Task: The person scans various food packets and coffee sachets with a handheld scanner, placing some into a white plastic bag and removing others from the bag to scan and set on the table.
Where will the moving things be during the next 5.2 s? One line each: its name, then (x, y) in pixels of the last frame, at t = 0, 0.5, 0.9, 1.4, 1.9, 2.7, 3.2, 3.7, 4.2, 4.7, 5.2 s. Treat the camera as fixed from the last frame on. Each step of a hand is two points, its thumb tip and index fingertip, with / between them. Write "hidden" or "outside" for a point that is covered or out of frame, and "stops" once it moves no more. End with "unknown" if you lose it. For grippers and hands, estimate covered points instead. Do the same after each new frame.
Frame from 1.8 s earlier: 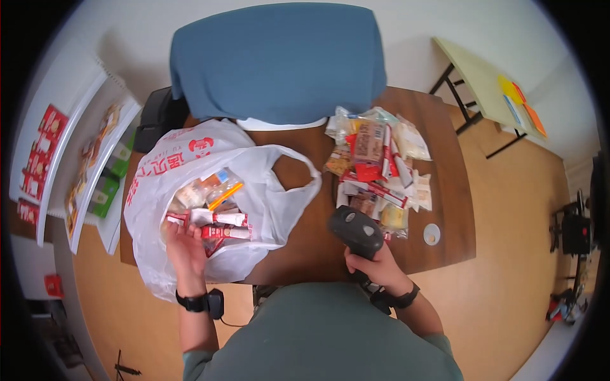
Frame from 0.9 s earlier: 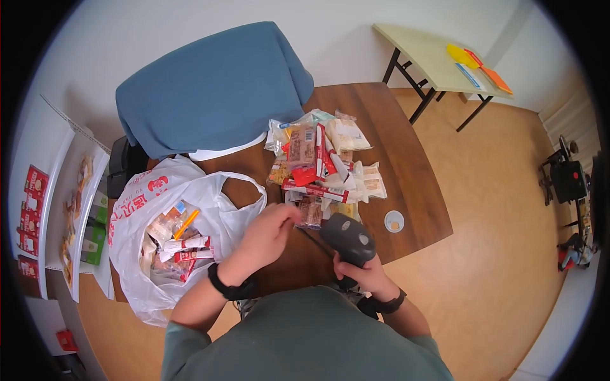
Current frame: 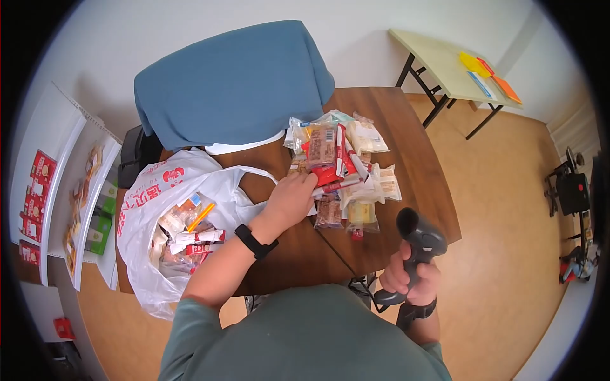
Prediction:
black handheld barcode scanner: (419, 242) (415, 232) (336, 246) (340, 235) (344, 231) (364, 231) (376, 232) (362, 227) (348, 220) (368, 225) (390, 237)
red and white coffee sachet: (334, 186) (311, 225) (292, 226) (230, 221) hidden hidden hidden hidden hidden hidden hidden
red and white coffee sachet: (340, 150) (340, 150) (340, 150) (340, 150) (340, 150) (340, 150) (343, 158) (312, 191) (183, 239) (169, 232) (169, 232)
left hand: (310, 196)/(312, 185) (292, 234)/(289, 241) (280, 244)/(276, 240) (227, 237)/(232, 238) (155, 220)/(163, 216) (316, 210)/(309, 212) (334, 172)/(327, 184) (296, 211)/(296, 225) (180, 258)/(191, 262) (276, 239)/(270, 241) (371, 192)/(368, 169)
right hand: (424, 268)/(406, 256) (404, 258)/(395, 231) (334, 270)/(332, 265) (335, 260)/(328, 247) (336, 253)/(331, 241) (352, 256)/(352, 242) (363, 252)/(363, 250) (351, 255)/(348, 239) (340, 248)/(336, 229) (355, 250)/(355, 233) (376, 258)/(375, 243)

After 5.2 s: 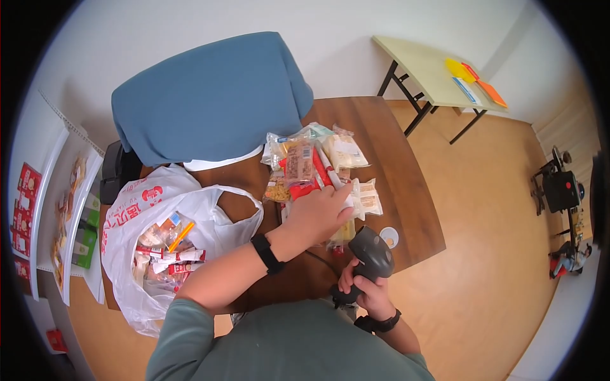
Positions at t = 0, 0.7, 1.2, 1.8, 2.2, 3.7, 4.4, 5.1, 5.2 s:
black handheld barcode scanner: (370, 256) (343, 250) (332, 247) (324, 243) (336, 244) (315, 252) (313, 255) (338, 245) (338, 243)
red and white coffee sachet: (331, 171) (289, 226) (258, 238) (156, 257) (155, 251) (155, 251) hidden hidden hidden
clear packet of brown biscuits: (299, 162) (299, 162) (299, 162) (299, 162) (299, 162) (240, 253) (169, 247) stops
left hand: (350, 210)/(347, 187) (263, 239)/(269, 228) (231, 255)/(237, 243) (166, 269)/(159, 263) (206, 261)/(206, 254) (231, 274)/(222, 246) (238, 273)/(247, 269) (295, 187)/(286, 195) (291, 187)/(285, 194)
right hand: (356, 278)/(354, 262) (331, 275)/(330, 258) (322, 272)/(320, 258) (316, 270)/(313, 253) (325, 270)/(325, 252) (308, 278)/(304, 265) (309, 276)/(308, 271) (329, 269)/(326, 253) (328, 267)/(326, 254)

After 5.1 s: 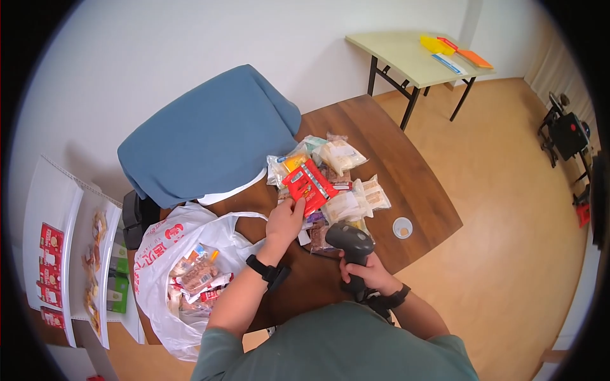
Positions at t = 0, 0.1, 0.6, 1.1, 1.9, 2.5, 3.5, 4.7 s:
black handheld barcode scanner: (351, 244) (350, 242) (329, 245) (318, 241) (359, 241) (377, 241) (347, 247) (336, 245)
red snack packet: (310, 187) (308, 188) (271, 235) (230, 274) (180, 272) stops
whitish pastry packet: (347, 207) (347, 207) (347, 207) (347, 207) (347, 207) (347, 207) (300, 246) (167, 264)
left hand: (301, 200)/(295, 209) (298, 200)/(295, 208) (266, 254)/(274, 248) (224, 290)/(228, 284) (299, 263)/(298, 256) (327, 236)/(328, 237) (289, 268)/(301, 265) (205, 265)/(209, 267)
right hand: (346, 269)/(342, 255) (346, 267)/(341, 255) (328, 268)/(324, 259) (316, 265)/(312, 254) (353, 263)/(349, 249) (371, 258)/(367, 246) (345, 273)/(340, 262) (336, 273)/(329, 258)

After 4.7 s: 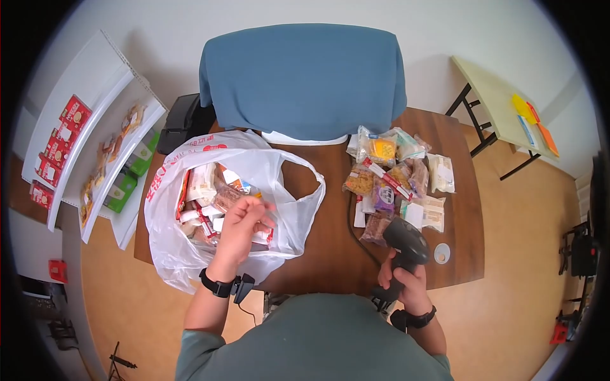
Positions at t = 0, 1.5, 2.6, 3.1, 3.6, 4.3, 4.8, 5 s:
black handheld barcode scanner: (406, 245) (417, 242) (425, 246) (433, 257) (432, 254) (415, 246) (419, 244) (433, 247)
red and white coffee sachet: (387, 179) (345, 217) (222, 173) (222, 173) (222, 173) (222, 173) hidden hidden
clear packet of brown biscuits: (417, 176) (417, 176) (417, 176) (421, 177) (396, 191) (282, 215) (224, 171) (240, 208)
left hand: (256, 206)/(260, 209) (336, 232)/(339, 219) (359, 228)/(365, 224) (422, 179)/(408, 175) (380, 185)/(377, 192) (254, 218)/(260, 218) (223, 186)/(216, 177) (233, 180)/(223, 166)
right hand: (395, 271)/(392, 254) (398, 263)/(401, 248) (407, 266)/(409, 248) (415, 274)/(420, 259) (418, 273)/(419, 258) (400, 268)/(401, 252) (406, 266)/(404, 250) (419, 266)/(416, 250)

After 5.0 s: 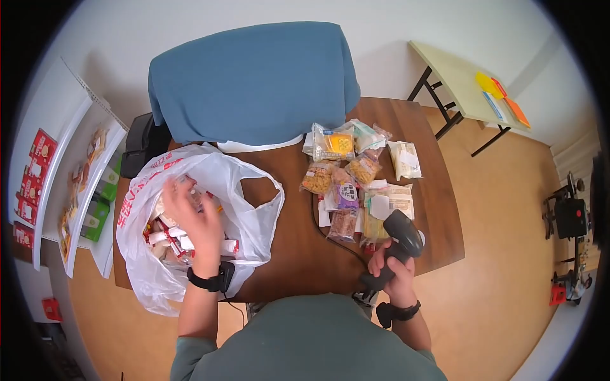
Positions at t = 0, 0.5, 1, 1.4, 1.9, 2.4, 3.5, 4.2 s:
black handheld barcode scanner: (401, 238) (410, 242) (411, 242) (422, 243) (436, 240) (435, 235) (364, 236) (373, 237)
whitish bread packet: (404, 159) (404, 159) (404, 159) (404, 159) (404, 159) (404, 159) (315, 202) (227, 203)
left hand: (189, 198)/(177, 185) (215, 185)/(198, 161) (198, 173)/(177, 142) (264, 215)/(261, 214) (387, 197)/(393, 193) (398, 177)/(388, 172) (294, 214)/(293, 223) (213, 237)/(206, 236)
right hand: (389, 260)/(385, 244) (402, 261)/(398, 244) (401, 261)/(397, 244) (414, 259)/(408, 244) (435, 252)/(426, 241) (435, 247)/(424, 236) (368, 258)/(356, 252) (372, 265)/(355, 250)

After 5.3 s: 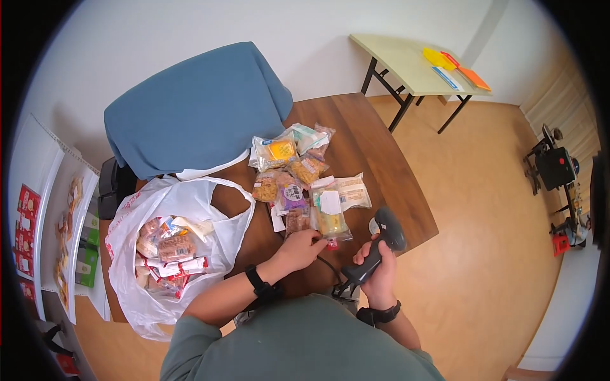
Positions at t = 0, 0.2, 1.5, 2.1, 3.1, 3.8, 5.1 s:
black handheld barcode scanner: (385, 235) (392, 237) (352, 220) (356, 224) (319, 235) (370, 224) (363, 224)
clear packet of yellow cake with white label: (330, 213) (328, 217) (296, 257) (273, 245) (161, 249) (160, 239) (160, 239)
red and white coffee sachet: (333, 244) (333, 244) (333, 244) (333, 244) (333, 244) (333, 244) (266, 220)
left hand: (324, 241)/(320, 239) (319, 240)/(316, 244) (269, 263)/(279, 239) (260, 264)/(267, 258) (168, 271)/(159, 258) (269, 256)/(276, 248) (273, 246)/(266, 230)
right hand: (384, 241)/(374, 237) (390, 242)/(380, 238) (326, 252)/(336, 226) (335, 247)/(340, 227) (317, 259)/(307, 245) (365, 234)/(360, 224) (367, 234)/(355, 229)

